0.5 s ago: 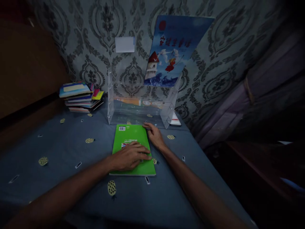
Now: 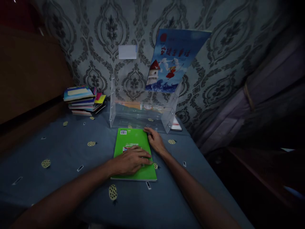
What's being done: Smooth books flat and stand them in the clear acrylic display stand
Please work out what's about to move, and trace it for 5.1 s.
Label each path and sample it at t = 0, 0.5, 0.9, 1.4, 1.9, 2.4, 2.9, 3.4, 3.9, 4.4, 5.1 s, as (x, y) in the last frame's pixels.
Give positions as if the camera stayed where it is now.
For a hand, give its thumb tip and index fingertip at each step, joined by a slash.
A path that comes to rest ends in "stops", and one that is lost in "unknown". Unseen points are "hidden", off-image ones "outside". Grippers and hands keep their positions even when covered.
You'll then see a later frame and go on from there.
left hand: (141, 163)/(153, 166) (145, 166)/(155, 164) (146, 166)/(154, 164) (145, 156)/(153, 153) (143, 137)/(147, 133) (143, 137)/(147, 133) (143, 137)/(147, 133) (143, 136)/(146, 134) (139, 136)/(144, 133) (121, 136)/(125, 133) (137, 142)/(144, 139)
right hand: (149, 136)/(143, 128) (150, 141)/(143, 135) (155, 155)/(145, 149) (156, 155)/(146, 147) (156, 155)/(146, 147) (156, 155)/(146, 147) (155, 154)/(146, 148) (154, 154)/(146, 149) (154, 154)/(145, 150) (154, 154)/(146, 149) (155, 154)/(147, 148)

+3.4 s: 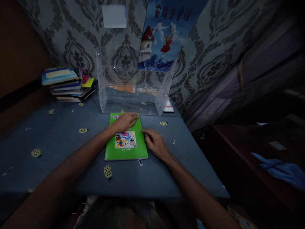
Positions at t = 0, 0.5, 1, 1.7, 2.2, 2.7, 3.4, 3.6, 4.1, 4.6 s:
left hand: (136, 120)/(140, 117) (132, 120)/(137, 117) (113, 121)/(118, 117) (130, 126)/(138, 123) (140, 152)/(147, 148) (140, 159)/(149, 156) (139, 159)/(148, 156) (139, 159)/(148, 156) (139, 159)/(148, 156) (140, 160)/(147, 150)
right hand: (146, 135)/(139, 131) (147, 135)/(138, 132) (147, 135)/(139, 132) (148, 135)/(140, 130) (148, 133)/(142, 127) (150, 144)/(141, 141) (144, 140)/(138, 134) (140, 127)/(135, 122) (139, 120)/(135, 116) (139, 121)/(135, 116)

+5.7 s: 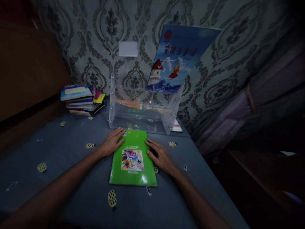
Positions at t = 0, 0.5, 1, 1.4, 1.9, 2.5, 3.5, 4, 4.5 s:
left hand: (124, 139)/(125, 132) (123, 139)/(125, 132) (142, 140)/(145, 134) (148, 147)/(152, 139) (151, 199)/(160, 177) (150, 191)/(158, 178) (142, 191)/(145, 167) (141, 188)/(145, 165) (146, 157)/(149, 146)
right hand: (147, 151)/(144, 142) (148, 151)/(145, 142) (148, 152)/(143, 145) (151, 149)/(147, 146) (147, 148)/(143, 141) (146, 143)/(142, 136) (153, 187)/(149, 170) (151, 183)/(148, 169) (152, 184)/(148, 172)

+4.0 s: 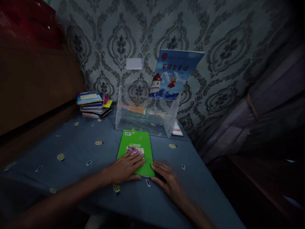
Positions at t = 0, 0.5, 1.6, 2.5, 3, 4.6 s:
left hand: (141, 180)/(146, 161) (147, 154)/(150, 145) (136, 182)/(145, 164) (129, 169)/(136, 153) (132, 148)/(134, 137) (122, 150)/(128, 143)
right hand: (151, 177)/(149, 165) (151, 177)/(148, 167) (151, 178)/(148, 162) (133, 139)/(132, 133) (138, 152)/(139, 143) (143, 179)/(140, 164)

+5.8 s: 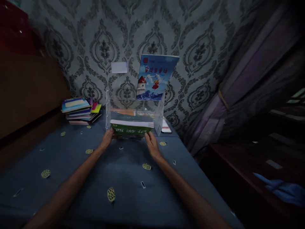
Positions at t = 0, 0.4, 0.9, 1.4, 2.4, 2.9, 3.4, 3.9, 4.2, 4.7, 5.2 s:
green paperback book: (132, 130) (134, 131) (137, 140) (135, 143) (138, 128) (138, 157) (135, 164) stops
left hand: (113, 128)/(120, 130) (116, 124)/(121, 133) (121, 125)/(125, 139) (120, 130)/(128, 135) (123, 135)/(124, 133) (119, 159)/(129, 155) (116, 161)/(124, 154) (135, 147)/(139, 142) (140, 144)/(145, 140) (145, 166)/(153, 163) (150, 193)/(162, 191)
right hand: (144, 133)/(141, 133) (148, 131)/(144, 133) (152, 132)/(146, 136) (149, 133)/(142, 137) (152, 127)/(147, 129) (154, 149)/(147, 146) (146, 155)/(142, 150) (148, 152)/(143, 149) (149, 151)/(144, 148) (154, 144)/(150, 142) (154, 144)/(149, 143)

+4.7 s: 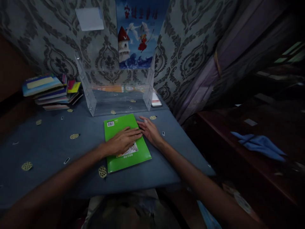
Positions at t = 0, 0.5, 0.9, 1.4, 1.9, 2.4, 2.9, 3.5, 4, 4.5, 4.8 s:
green paperback book: (124, 141) (124, 141) (124, 141) (124, 141) (124, 141) (124, 141) (124, 144) (126, 173) (125, 152) (121, 122) (123, 128)
left hand: (135, 142)/(143, 137) (140, 165)/(151, 160) (124, 175)/(137, 163) (120, 154)/(125, 139) (120, 153)/(125, 143) (119, 154)/(125, 140) (118, 155)/(123, 143) (104, 214)/(122, 178) (89, 186)/(114, 151) (89, 92)/(105, 97) (102, 103)/(110, 106)
right hand: (143, 119)/(139, 117) (143, 119)/(138, 119) (142, 120)/(136, 121) (136, 128)/(134, 125) (106, 134)/(103, 127) (126, 129)/(125, 119) (131, 151)/(130, 135) (142, 202)/(137, 176) (148, 167)/(142, 145) (140, 110)/(135, 118) (137, 113)/(134, 122)

